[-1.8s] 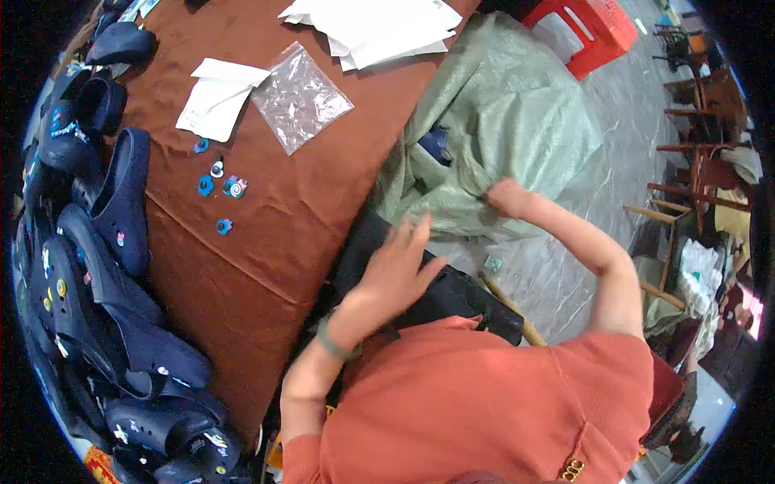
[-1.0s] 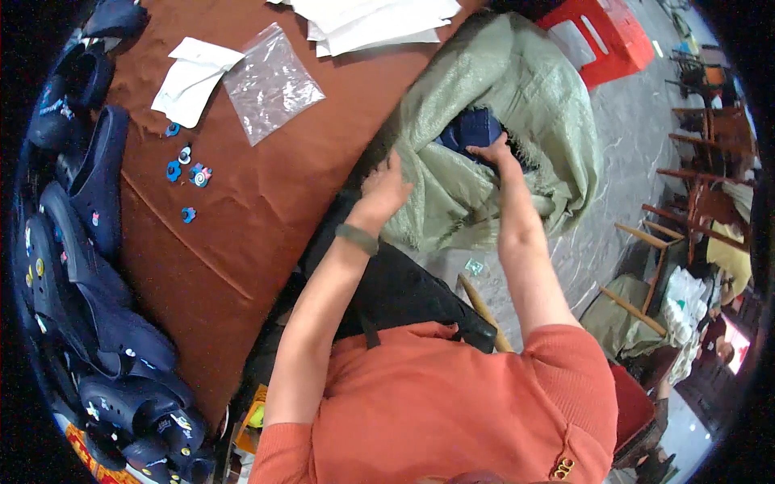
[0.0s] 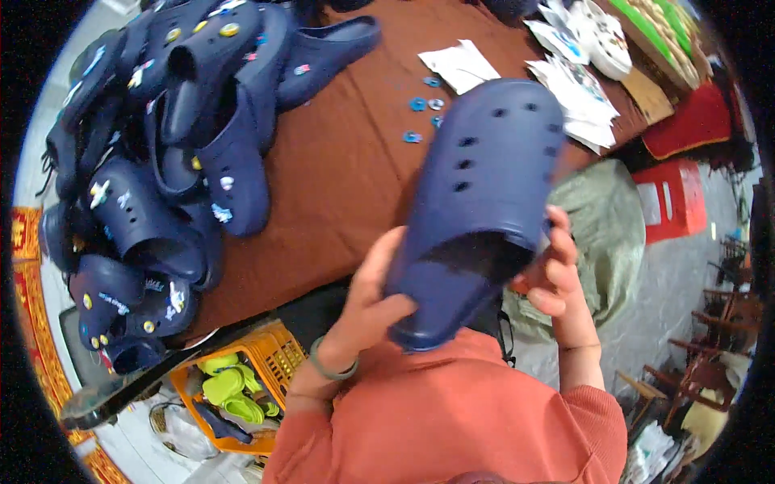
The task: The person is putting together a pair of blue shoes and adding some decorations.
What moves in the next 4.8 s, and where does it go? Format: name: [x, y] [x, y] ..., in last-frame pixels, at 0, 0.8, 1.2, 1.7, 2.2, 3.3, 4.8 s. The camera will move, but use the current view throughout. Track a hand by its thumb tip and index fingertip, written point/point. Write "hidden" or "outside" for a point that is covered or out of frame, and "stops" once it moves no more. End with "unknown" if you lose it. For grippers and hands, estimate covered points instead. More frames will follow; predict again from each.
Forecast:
navy blue clog: [475, 206] [297, 208] [316, 207] [307, 203] stops
blue flower charm: [418, 104] [418, 104] [418, 104] [418, 104] [378, 113] [333, 146] [360, 140]
swirl lollipop charm: [437, 122] [446, 114] [397, 160] [451, 122] stops
left hand: [413, 301]/[411, 227] [290, 183]/[313, 170] [351, 206]/[355, 183] [304, 184]/[322, 174] [315, 184]/[330, 176] stops
right hand: [514, 264]/[526, 289] [447, 126]/[453, 114] [403, 161]/[396, 155] [445, 102]/[447, 96] [385, 123]/[393, 113] [400, 122]/[391, 111] [365, 149]/[362, 120]

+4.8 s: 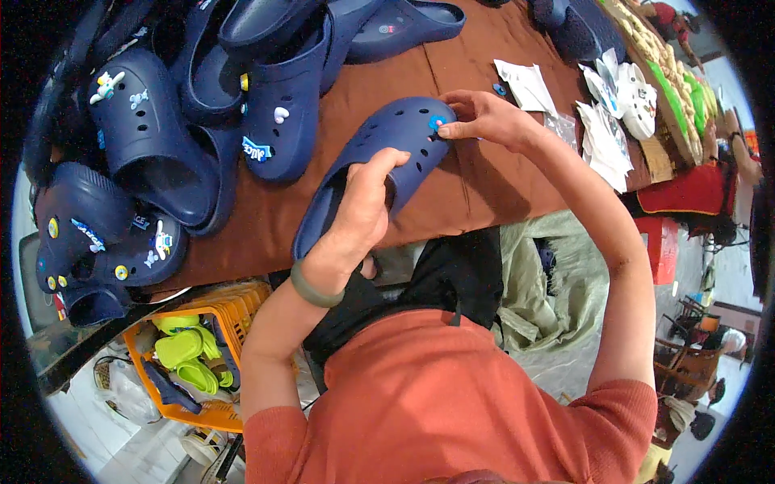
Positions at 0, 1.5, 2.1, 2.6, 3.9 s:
blue flower charm: [437, 123] [424, 110] [435, 116] [446, 103] [437, 119]
left hand: [399, 149]/[408, 144] [393, 144]/[402, 138] [398, 143]/[407, 139] [407, 145]/[416, 142] [412, 162]/[426, 166]
right hand: [443, 133]/[437, 104] [427, 111]/[437, 99] [443, 126]/[431, 110] [456, 108]/[455, 104] [470, 150]/[443, 117]

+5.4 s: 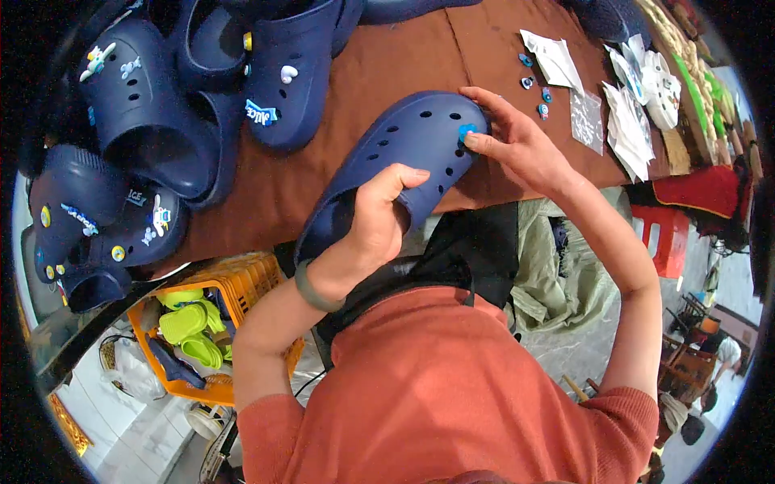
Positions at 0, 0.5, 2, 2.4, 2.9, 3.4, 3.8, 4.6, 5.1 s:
navy blue clog: [394, 172] [393, 174] [404, 172] [403, 170] [411, 168] [401, 172] [396, 175] [375, 181] [375, 176]
blue flower charm: [467, 133] [470, 137] [476, 146] [471, 144] [466, 140] [473, 149] [480, 152] hidden hidden
swirl lollipop charm: [542, 110] [542, 110] [542, 110] [542, 110] [542, 110] [539, 112] [484, 120] [429, 121] [428, 113]
left hand: [412, 167]/[433, 154] [410, 182]/[433, 170] [406, 202]/[437, 177] [400, 198]/[427, 186] [392, 180]/[418, 159] [400, 212]/[420, 204] [425, 211]/[429, 220] [433, 212]/[437, 223] [415, 159]/[424, 165]
right hand: [468, 141]/[460, 94] [473, 151]/[476, 129] [481, 162]/[475, 108] [477, 152]/[489, 102] [516, 117]/[515, 109] [537, 118]/[535, 107] [493, 127]/[487, 104] [451, 156]/[446, 123] [441, 131]/[434, 117]

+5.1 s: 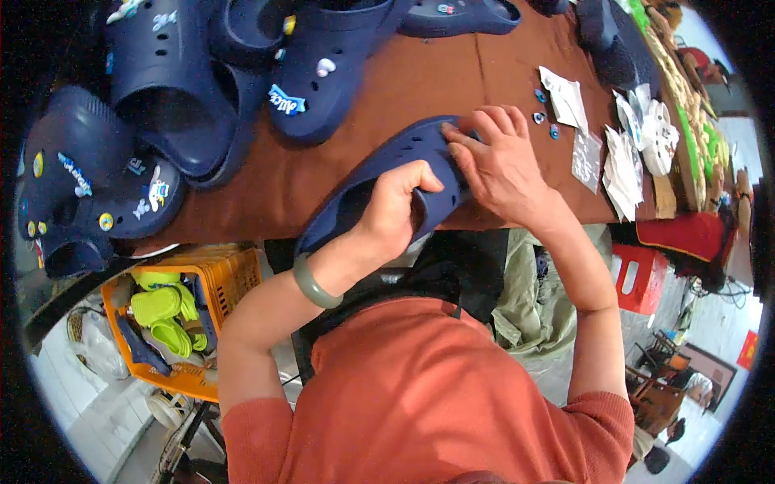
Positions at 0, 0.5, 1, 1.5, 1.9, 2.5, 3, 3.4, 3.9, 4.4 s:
navy blue clog: [390, 184] [411, 179] [420, 148] [412, 150] [411, 150] [412, 151] [415, 153] [423, 162] [424, 169] [414, 169]
blue flower charm: hidden [484, 152] [492, 114] [493, 116] [493, 114] [493, 114] [492, 120] [513, 140] [515, 149] hidden
swirl lollipop charm: [452, 133] [453, 125] [459, 91] [460, 91] [459, 90] [460, 89] [461, 92] [488, 109] [495, 119] hidden
white heart charm: [538, 117] [538, 117] [538, 124] [476, 137] [472, 140] [467, 136] [465, 142] [492, 166] [493, 176] hidden
small blue and pink charm: [553, 131] [553, 131] [553, 131] [553, 131] [553, 131] [553, 131] [553, 131] [549, 126] [536, 137] [455, 143]
left hand: [433, 174]/[440, 180] [422, 172]/[436, 170] [439, 117]/[454, 115] [432, 136]/[450, 138] [445, 140]/[464, 148] [445, 140]/[461, 153] [464, 173]/[451, 168] [483, 202]/[474, 189] [477, 216]/[466, 202] [479, 217]/[471, 200]
right hand: [460, 151]/[454, 137] [546, 128]/[547, 121] [540, 124]/[546, 114] [484, 146]/[489, 135] [491, 173]/[482, 142] [488, 170]/[474, 143] [478, 180]/[476, 151] [553, 135]/[559, 123] [538, 144]/[540, 135] [470, 151]/[469, 136]

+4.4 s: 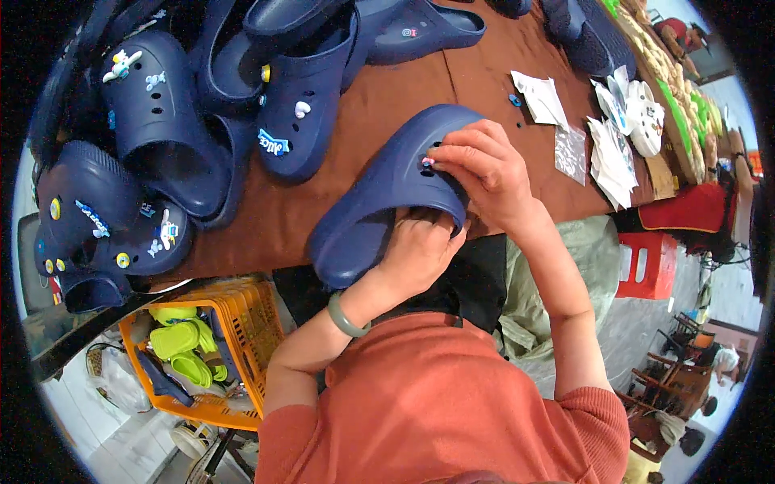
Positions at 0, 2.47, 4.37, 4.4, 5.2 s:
navy blue clog: [397, 191] [420, 162] outside outside outside
white charm packet: [540, 99] [540, 99] [540, 99] [540, 99] [410, 60]
left hand: [464, 228]/[455, 213] [613, 272]/[616, 198] outside outside [431, 57]/[417, 48]
right hand: [443, 168]/[439, 154] [484, 172]/[485, 152] [470, 178]/[473, 171] [471, 177]/[474, 169] [452, 74]/[448, 62]

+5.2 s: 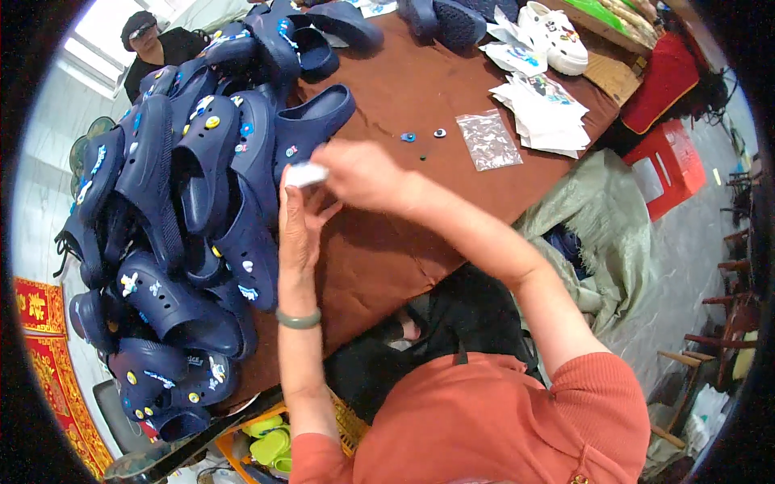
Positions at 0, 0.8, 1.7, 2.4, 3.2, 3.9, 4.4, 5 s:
white charm packet: [306, 174] [342, 192] [358, 160] [360, 166] [343, 192] [338, 216] [377, 188] [373, 161]
left hand: [289, 188]/[299, 167] [308, 186]/[303, 184] [329, 181]/[330, 180] [334, 179]/[333, 173] [329, 191]/[329, 199] [310, 197]/[311, 197] [330, 192]/[333, 201] [340, 194]/[339, 208]
right hand: [328, 172]/[320, 166] [329, 198]/[335, 199] [347, 196]/[341, 186] [340, 188]/[334, 180] [327, 219]/[334, 219] [361, 130]/[365, 143] [336, 214]/[348, 221] [346, 191]/[357, 197]

